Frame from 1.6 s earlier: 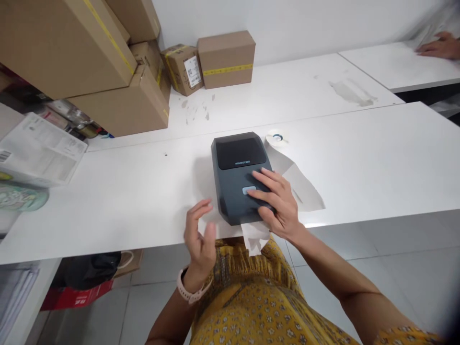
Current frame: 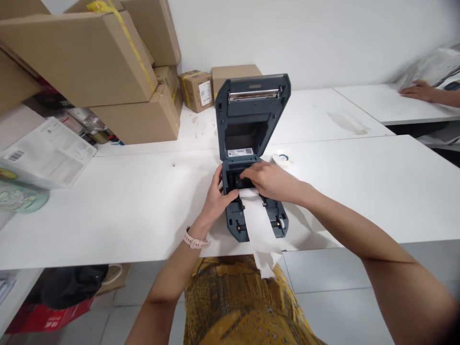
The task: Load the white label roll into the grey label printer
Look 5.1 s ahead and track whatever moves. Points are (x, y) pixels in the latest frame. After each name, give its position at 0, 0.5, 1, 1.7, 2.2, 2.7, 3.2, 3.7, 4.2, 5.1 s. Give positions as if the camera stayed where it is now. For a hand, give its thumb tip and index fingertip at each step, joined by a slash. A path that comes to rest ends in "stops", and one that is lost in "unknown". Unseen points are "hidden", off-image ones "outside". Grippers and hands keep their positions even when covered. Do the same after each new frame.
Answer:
grey label printer with hinged lid: (250, 158) (250, 158) (250, 158) (250, 158) (250, 158) (250, 158) (250, 158) (250, 158) (250, 160) (251, 192)
small thin white paper roll: (249, 194) (249, 195) (386, 184) (294, 183) stops
large white label roll: (281, 162) (281, 162) (281, 162) (281, 162) (285, 161) (286, 150) (247, 181) stops
left hand: (239, 188)/(223, 164) (233, 191)/(223, 161) (232, 191)/(225, 164) (232, 191)/(229, 168) (230, 191)/(228, 165) (230, 193)/(228, 164) (230, 193)/(227, 165) (230, 192)/(229, 166) (231, 187)/(222, 165) (205, 177)/(201, 167)
right hand: (254, 180)/(242, 183) (250, 196)/(234, 190) (403, 180)/(379, 153) (293, 189)/(290, 177) (282, 173)/(278, 154) (272, 164)/(263, 147) (243, 197)/(235, 174) (256, 156)/(248, 154) (315, 53)/(264, 74) (238, 227)/(223, 195)

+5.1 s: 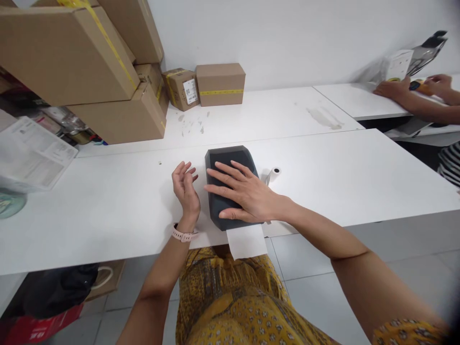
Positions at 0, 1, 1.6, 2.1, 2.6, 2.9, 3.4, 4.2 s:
grey label printer with hinged lid: (233, 185) (234, 183) (234, 183) (234, 183) (234, 183) (236, 184) (237, 162) (227, 152)
left hand: (188, 172)/(184, 163) (242, 239)/(231, 259) (241, 245)/(225, 264) (242, 229)/(234, 197) (237, 219)/(231, 191) (234, 228)/(205, 195) (197, 183)/(190, 157) (216, 186)/(203, 165)
right hand: (218, 216)/(204, 187) (259, 203)/(236, 199) (254, 201)/(235, 198) (231, 220)/(235, 204) (236, 212)/(234, 201) (262, 213)/(264, 184) (266, 163)/(262, 123) (236, 105)/(242, 78)

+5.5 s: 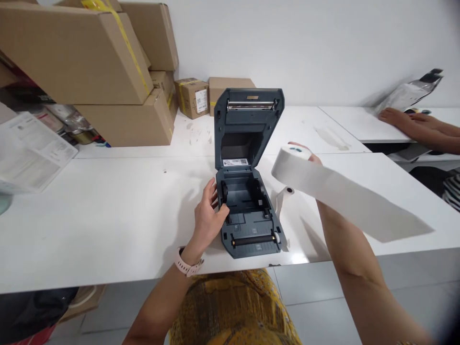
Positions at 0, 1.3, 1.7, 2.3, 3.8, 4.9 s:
small thin white paper roll: (287, 193) (358, 187) (284, 210) (243, 204) stops
large white label roll: (292, 163) (271, 175) stops
right hand: (293, 160)/(287, 144) (383, 185)/(325, 170) (266, 218)/(246, 199) (235, 208)/(233, 202) (247, 252)/(238, 235) (306, 60)/(260, 79)

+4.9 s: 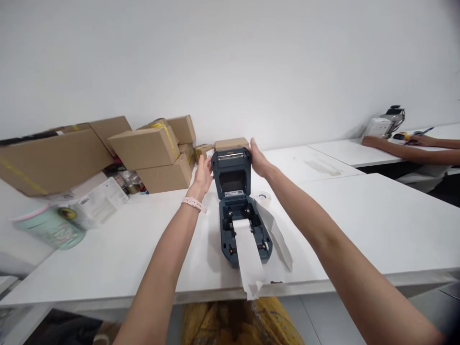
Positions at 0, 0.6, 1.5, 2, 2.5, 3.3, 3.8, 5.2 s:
grey label printer with hinged lid: (236, 196) (245, 229) (242, 230) (245, 228) (243, 223) (243, 223) (243, 223) (240, 194)
right hand: (255, 134)/(238, 144) (237, 203)/(230, 199) (231, 214)/(226, 205) (236, 216)/(227, 201) (260, 221)/(248, 218) (255, 237)/(244, 229) (245, 244)/(243, 231) (239, 163)/(244, 144)

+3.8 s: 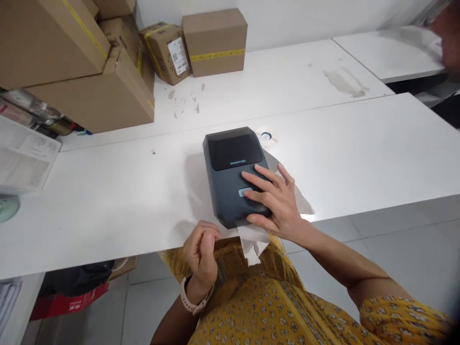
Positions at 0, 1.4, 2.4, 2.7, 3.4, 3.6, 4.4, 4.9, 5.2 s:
grey label printer with hinged lid: (237, 176) (231, 135) (227, 135) stops
small thin white paper roll: (236, 179) (236, 179) (234, 172) (234, 173) (308, 152) (290, 153) hidden hidden (285, 154)
large white label roll: (267, 140) (267, 140) (267, 140) (267, 140) (267, 140) (267, 140) (268, 139) (235, 170) (231, 166)
left hand: (209, 231)/(219, 238) (226, 173)/(209, 149) (220, 176)/(200, 146) (219, 177)/(201, 147) stops
right hand: (247, 217)/(242, 198) (239, 65)/outside (236, 164)/(225, 169) (235, 169)/(222, 172) (304, 156)/(304, 146) (288, 158)/(289, 150) (265, 151)/(264, 130) (236, 190)/(222, 164) (224, 183)/(215, 157)

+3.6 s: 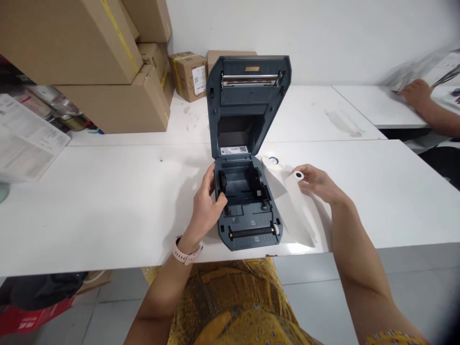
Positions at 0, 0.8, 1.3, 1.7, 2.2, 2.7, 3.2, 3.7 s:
grey label printer with hinged lid: (244, 155) (244, 155) (244, 155) (244, 155) (244, 155) (244, 155) (244, 155) (253, 166)
large white label roll: (272, 165) (276, 162) (244, 188) (239, 184) stops
right hand: (293, 183)/(294, 176) (272, 173)/(272, 153) (243, 209)/(231, 181) (230, 200)/(223, 173) (239, 254)/(235, 215) (234, 263)/(232, 221) (301, 200)/(293, 166) (370, 90)/(274, 112)

